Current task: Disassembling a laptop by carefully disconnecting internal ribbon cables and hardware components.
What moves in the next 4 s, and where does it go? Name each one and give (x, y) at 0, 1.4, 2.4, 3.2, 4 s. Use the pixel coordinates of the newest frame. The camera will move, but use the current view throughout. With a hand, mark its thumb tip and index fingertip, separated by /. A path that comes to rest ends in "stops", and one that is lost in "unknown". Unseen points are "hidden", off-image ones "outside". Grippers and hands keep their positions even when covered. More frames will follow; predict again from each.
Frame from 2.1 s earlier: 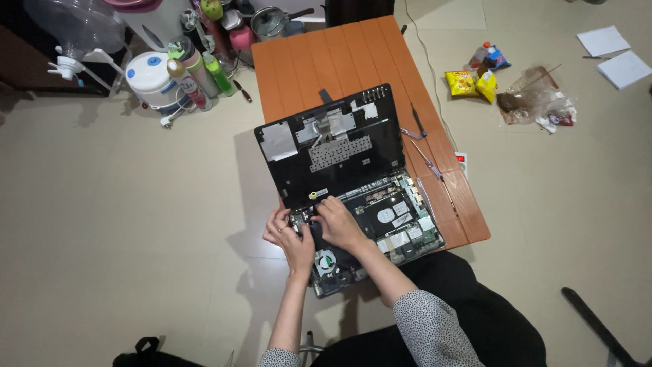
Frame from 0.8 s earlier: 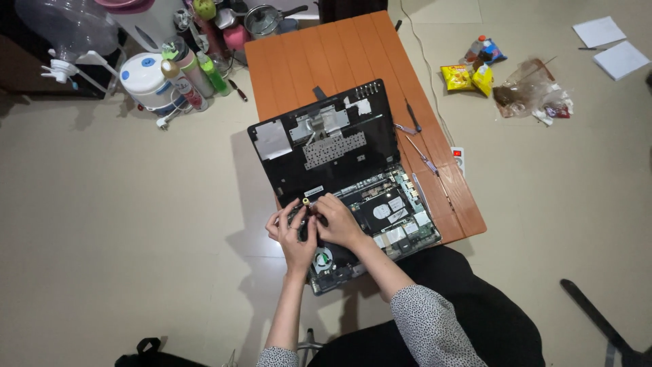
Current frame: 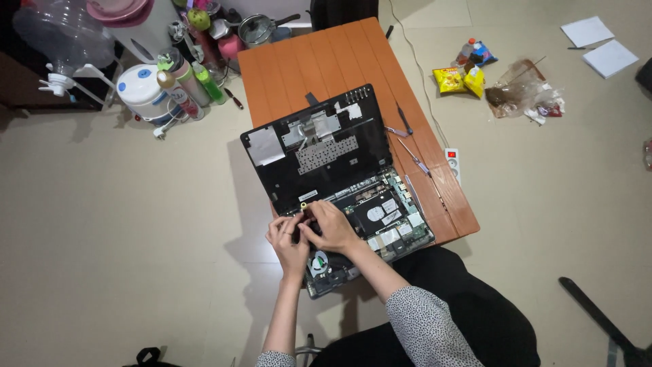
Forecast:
left hand: (306, 221)/(304, 214) (299, 227)/(305, 219) (309, 229)/(305, 227) stops

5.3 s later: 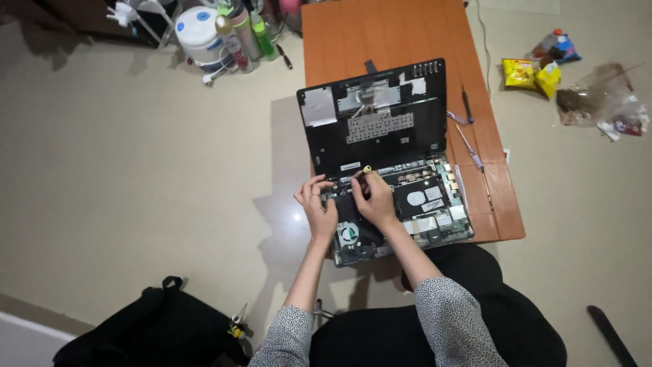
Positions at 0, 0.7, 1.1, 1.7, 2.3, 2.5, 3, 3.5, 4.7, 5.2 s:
black screwdriver with yellow cap: (363, 174) (355, 177) stops

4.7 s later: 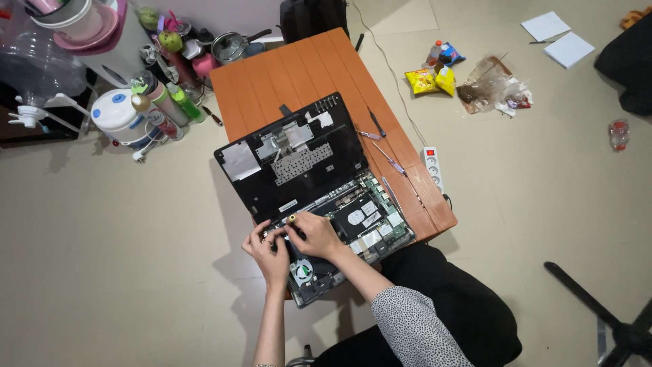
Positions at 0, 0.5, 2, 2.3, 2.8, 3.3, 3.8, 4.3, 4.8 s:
black screwdriver with yellow cap: (290, 221) (291, 222) (292, 224) (291, 224) (287, 227) (285, 227) (283, 228) (301, 220) (304, 222)
left hand: (280, 237)/(287, 232) (279, 240)/(287, 234) (279, 243)/(287, 235) (286, 240)/(288, 233) (291, 238)/(288, 234) (292, 236)/(290, 235) (293, 238)/(290, 240) (287, 242)/(286, 232) (273, 238)/(271, 224)
right hand: (289, 227)/(289, 226) (288, 229)/(289, 227) (286, 230)/(296, 237) (287, 229)/(289, 230) (286, 232)/(288, 230) (287, 229)/(288, 232) (288, 231)/(282, 233) (296, 230)/(297, 232) (301, 236)/(298, 229)

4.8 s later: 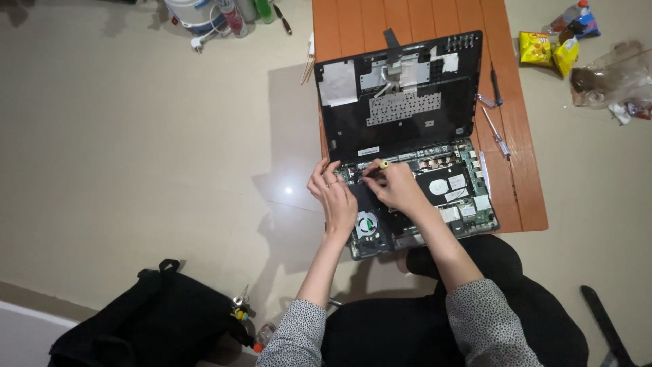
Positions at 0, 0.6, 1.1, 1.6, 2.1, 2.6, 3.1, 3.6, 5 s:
black screwdriver with yellow cap: (376, 169) (373, 171) (370, 172) (384, 172) (386, 171) (383, 171) (383, 176) (418, 162) (488, 146)
left hand: (340, 177)/(342, 162) (340, 175)/(342, 161) (338, 176)/(342, 162) (337, 175)/(342, 160) (338, 174)/(341, 159) (340, 173)/(329, 156) (342, 173)/(332, 156) (342, 177)/(333, 159) (340, 181)/(328, 166)
right hand: (369, 183)/(367, 175) (371, 181)/(365, 175) (369, 181)/(365, 178) (372, 179)/(367, 178) (374, 172)/(379, 190) (375, 174)/(378, 186) (375, 179)/(380, 181) (400, 159)/(401, 159) (492, 132)/(492, 123)

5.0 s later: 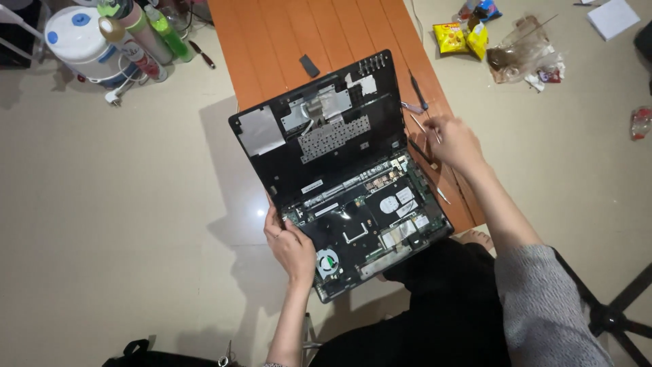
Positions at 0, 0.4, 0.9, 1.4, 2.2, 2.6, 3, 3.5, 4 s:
dark screwdriver with blue cap: (419, 92) (416, 88) (392, 118) (351, 169) (331, 198) (331, 198) (328, 202) (324, 207) (324, 210)
left hand: (290, 221)/(274, 209) (291, 221)/(278, 208) (292, 222)/(278, 207) (293, 218)/(280, 204) (295, 216)/(286, 204) stops
right hand: (428, 135)/(426, 126) (424, 103)/(429, 101) (472, 64)/(479, 53) (360, 154)/(351, 151) (327, 202)/(325, 198) (327, 203)/(326, 197) (327, 205)/(324, 201) (323, 213)/(319, 208) (324, 215)/(318, 211)

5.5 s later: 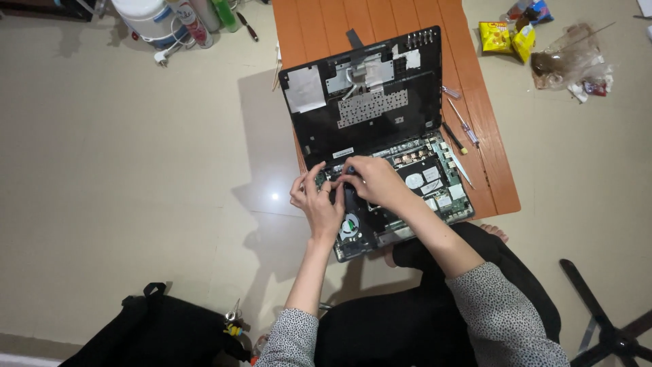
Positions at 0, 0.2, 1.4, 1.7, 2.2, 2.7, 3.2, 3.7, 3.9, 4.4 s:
left hand: (342, 185)/(339, 189) (342, 187)/(337, 190) (339, 187)/(336, 184) (340, 191)/(336, 179) (327, 199)/(320, 176) (325, 199)/(319, 177) (309, 181)/(303, 163) (312, 177)/(308, 162) stops
right hand: (343, 179)/(346, 177) (344, 180)/(344, 178) (347, 181)/(349, 176) (353, 185)/(350, 178) (360, 176)/(352, 173) (356, 175)/(351, 176) (354, 175)/(354, 169) stops

